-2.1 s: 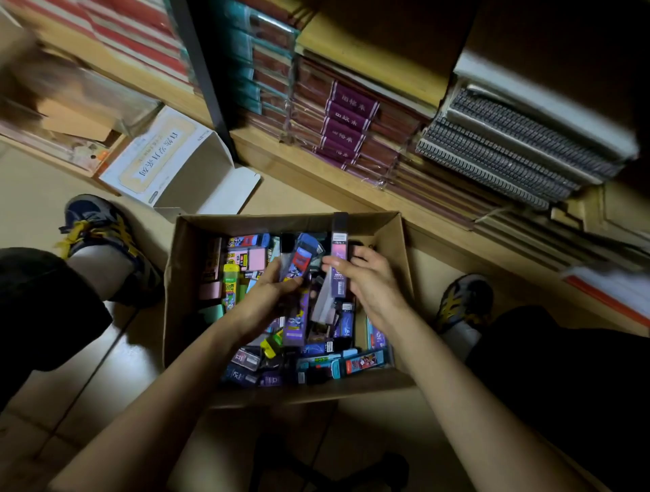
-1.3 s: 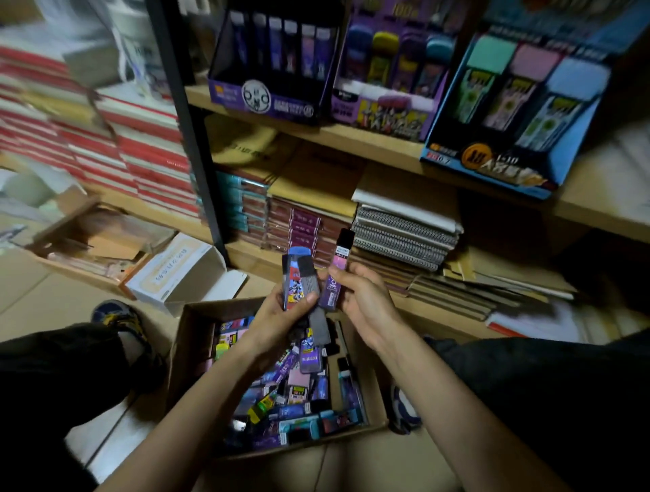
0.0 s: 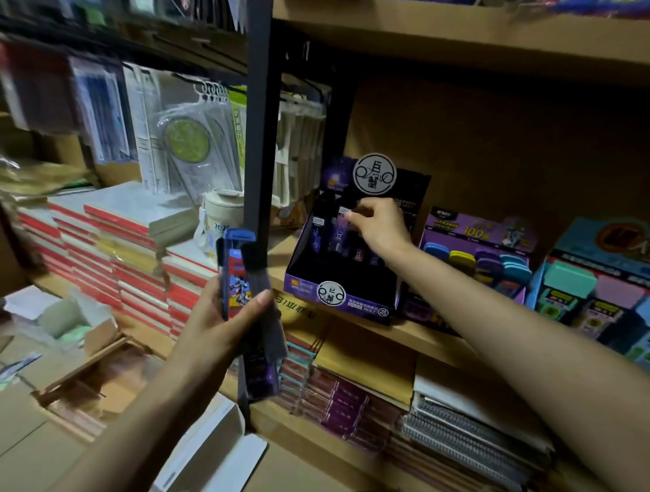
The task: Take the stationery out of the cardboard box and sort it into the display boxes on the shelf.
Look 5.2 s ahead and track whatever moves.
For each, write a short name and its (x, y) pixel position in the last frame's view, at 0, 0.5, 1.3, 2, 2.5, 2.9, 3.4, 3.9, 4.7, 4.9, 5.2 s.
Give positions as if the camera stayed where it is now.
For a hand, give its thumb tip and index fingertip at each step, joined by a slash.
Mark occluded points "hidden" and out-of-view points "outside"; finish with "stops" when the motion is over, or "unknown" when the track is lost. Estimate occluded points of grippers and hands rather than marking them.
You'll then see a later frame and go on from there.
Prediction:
slim pink-purple lead tube with black cap: (340, 227) (330, 238) stops
slim green lead tube with black cap: (265, 302) (261, 305) (315, 298) (357, 228) (345, 236) (345, 243) (355, 244) stops
blue-capped lead case with red cartoon label: (239, 274) (233, 279) (276, 281) (259, 278) (262, 278) (270, 281) (319, 294) (460, 254) (431, 258) (436, 253) (436, 253)
slim violet lead tube with black cap: hidden hidden hidden hidden hidden hidden hidden (345, 293) (342, 292) (353, 294) (355, 303)
purple lead case with cartoon label: (260, 370) (256, 372) (287, 388) (274, 372) (271, 375) (277, 378) (306, 404) (352, 372) (350, 363) (354, 365) (338, 391)
left hand: (264, 301)/(260, 272) (259, 303)/(254, 275) (282, 297)/(293, 285) (265, 288)/(277, 279) (263, 289)/(273, 277) (271, 293)/(280, 280) (324, 312)/(333, 296) (355, 303)/(371, 304) (353, 299)/(364, 296) (363, 306)/(368, 300) (375, 323)/(360, 303)
right hand: (345, 211)/(346, 216) (334, 226)/(339, 234) (320, 258)/(325, 261) (355, 216)/(362, 203) (348, 224)/(357, 214) (348, 230)/(358, 231) (322, 284)/(320, 284) (477, 238)/(491, 227) (442, 234)/(442, 235) (393, 260)/(390, 267) (366, 280)/(361, 291)

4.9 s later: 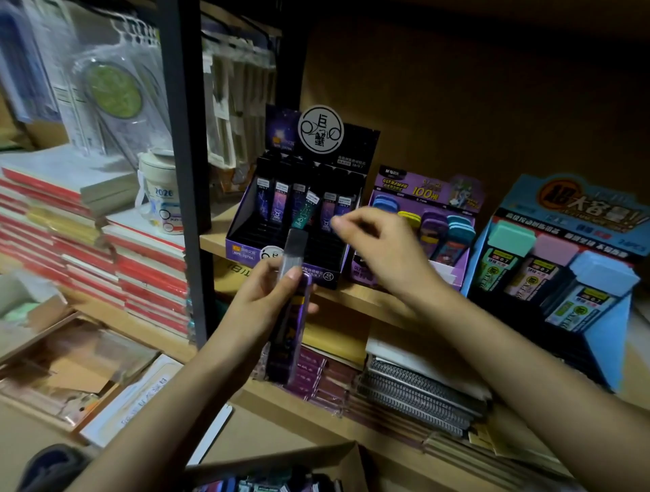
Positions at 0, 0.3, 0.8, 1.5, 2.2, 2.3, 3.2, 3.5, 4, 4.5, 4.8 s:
slim violet lead tube with black cap: (292, 259) (293, 267) (279, 258) (324, 198) (308, 210) stops
purple lead case with cartoon label: (289, 330) (267, 356) (250, 352) (227, 307) (234, 308) (235, 308) (453, 238) (447, 219) (430, 235) stops
left hand: (297, 269)/(305, 263) (303, 286)/(295, 266) (261, 267)/(286, 276) (233, 274)/(236, 258) (238, 274)/(241, 256) (240, 274)/(243, 255) (393, 282)/(383, 254) (392, 291)/(394, 259) (389, 292)/(393, 261) (364, 319)/(369, 304) (279, 462)/(282, 449)
right hand: (331, 220)/(328, 229) (302, 243)/(296, 254) (291, 236)/(282, 230) (331, 167)/(336, 153) (316, 183)/(318, 172) (314, 183)/(317, 168) (485, 211)/(484, 203) (480, 188)/(474, 182) (451, 217)/(449, 211) (446, 260)/(433, 249) (370, 452)/(364, 447)

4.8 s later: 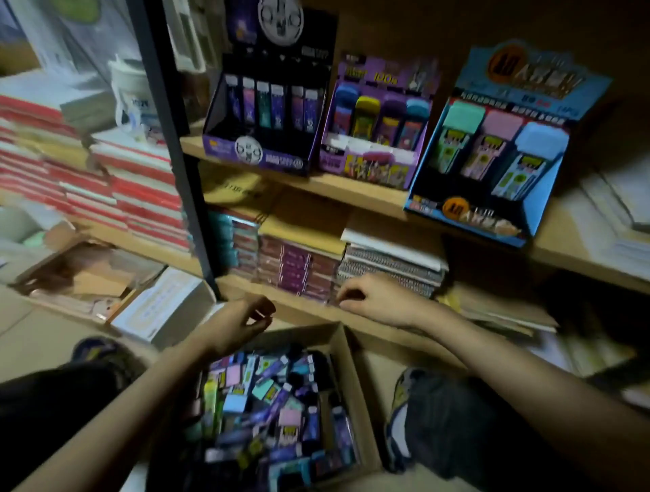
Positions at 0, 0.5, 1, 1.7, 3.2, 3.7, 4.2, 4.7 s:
slim blue lead tube with black cap: hidden hidden (274, 454) (274, 454) (305, 326) (280, 158) (296, 104) (295, 112)
yellow lead case with cartoon label: (250, 452) (250, 452) (250, 452) hidden (256, 280) (171, 134) (146, 94) (142, 87)
wide pink lead case: (289, 426) (289, 426) (289, 426) (276, 433) (259, 324) (192, 202) (184, 165) (185, 161)
slim dark lead tube with black cap: hidden hidden (260, 448) (257, 443) (236, 337) (163, 221) (158, 185) (157, 181)
left hand: (269, 317)/(272, 311) (236, 452)/(227, 435) (235, 475)/(236, 435) (267, 440)/(256, 437) (256, 311)/(257, 307) (183, 186)/(181, 175) (168, 146)/(174, 137) (166, 140)/(171, 132)
right hand: (337, 300)/(334, 301) (310, 441)/(315, 428) (283, 442)/(298, 414) (274, 439)/(283, 422) (320, 297)/(321, 294) (294, 118)/(298, 109) (293, 68)/(294, 55) (296, 74)/(297, 62)

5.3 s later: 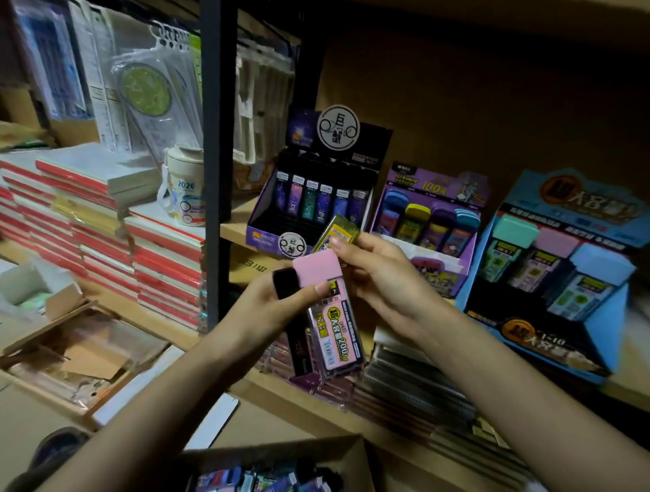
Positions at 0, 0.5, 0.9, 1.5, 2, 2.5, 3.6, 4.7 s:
yellow lead case with cartoon label: (336, 236) (401, 234) (368, 262) (421, 213) (422, 206) (417, 215) stops
wide pink lead case: (330, 312) (375, 302) (354, 290) (347, 283) (337, 277) (340, 278) (378, 303) (435, 314)
wide pink lead case: hidden hidden hidden (358, 274) (347, 265) (348, 267) (385, 289) (401, 294)
slim dark lead tube with black cap: (295, 323) (337, 319) (317, 307) (310, 302) (300, 298) (301, 299) (335, 297) (384, 277)
left hand: (327, 287)/(336, 274) (361, 277)/(367, 283) (343, 269)/(348, 263) (333, 261)/(342, 258) (322, 256)/(328, 255) (323, 259)/(330, 255) (345, 254)/(372, 264) (425, 312)/(428, 294)
right hand: (330, 241)/(326, 245) (427, 239)/(435, 229) (375, 290)/(378, 256) (425, 216)/(429, 206) (428, 203)/(439, 188) (420, 220)/(429, 184) (369, 302)/(362, 282) (432, 280)/(436, 273)

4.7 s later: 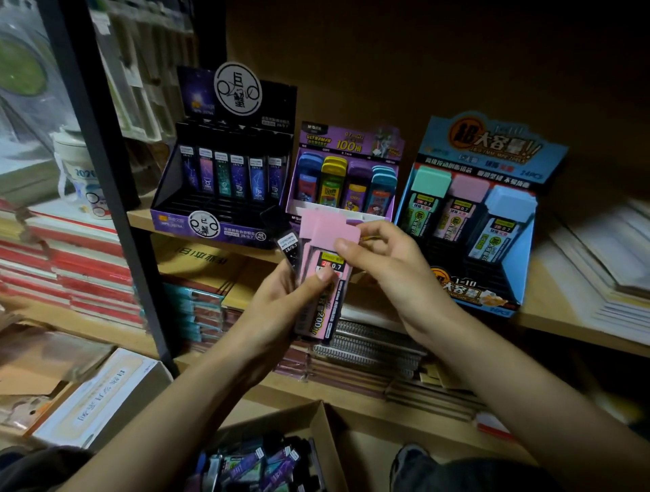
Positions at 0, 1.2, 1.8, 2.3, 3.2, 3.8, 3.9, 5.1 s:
wide pink lead case: (327, 274) (464, 208) (461, 218) (475, 205) hidden hidden hidden hidden
wide pink lead case: (307, 259) (324, 258) (332, 261) (358, 269) (455, 214) stops
slim dark lead tube with black cap: (287, 243) (294, 229) (304, 232) (331, 243) (325, 247) (328, 250) (327, 250) (277, 172)
left hand: (330, 273)/(337, 255) (329, 244)/(341, 243) (340, 249)/(351, 246) (361, 266)/(370, 265) (342, 250)/(352, 261) (345, 253)/(355, 265) (343, 254)/(354, 263) (221, 238)/(211, 210)
right hand: (336, 240)/(341, 232) (467, 195)/(475, 176) (457, 197)/(456, 185) (388, 229)/(381, 225) (475, 187)/(469, 179) (480, 199)/(485, 185) (483, 194)/(485, 177) (273, 138)/(275, 127)

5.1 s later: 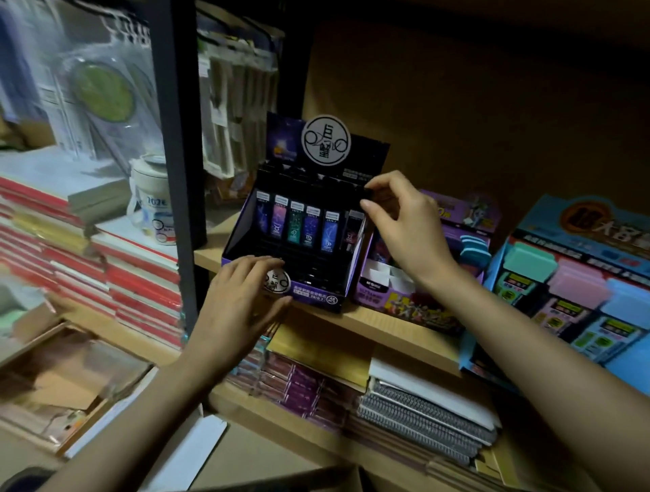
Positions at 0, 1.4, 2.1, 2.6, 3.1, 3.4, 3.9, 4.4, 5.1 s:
slim dark lead tube with black cap: (353, 229) (348, 245) stops
wide light-blue lead case: hidden hidden outside outside outside outside outside (228, 487) (263, 458)
yellow lead case with cartoon label: hidden hidden hidden outside outside outside outside outside (309, 474)
slim purple lead tube with black cap: hidden hidden outside outside outside outside outside outside (389, 449)
left hand: (291, 298)/(281, 263) outside outside outside outside outside outside outside/(240, 490) (269, 484)/(281, 482)
right hand: (361, 200)/(365, 188) outside outside outside outside outside outside outside outside/(365, 474)

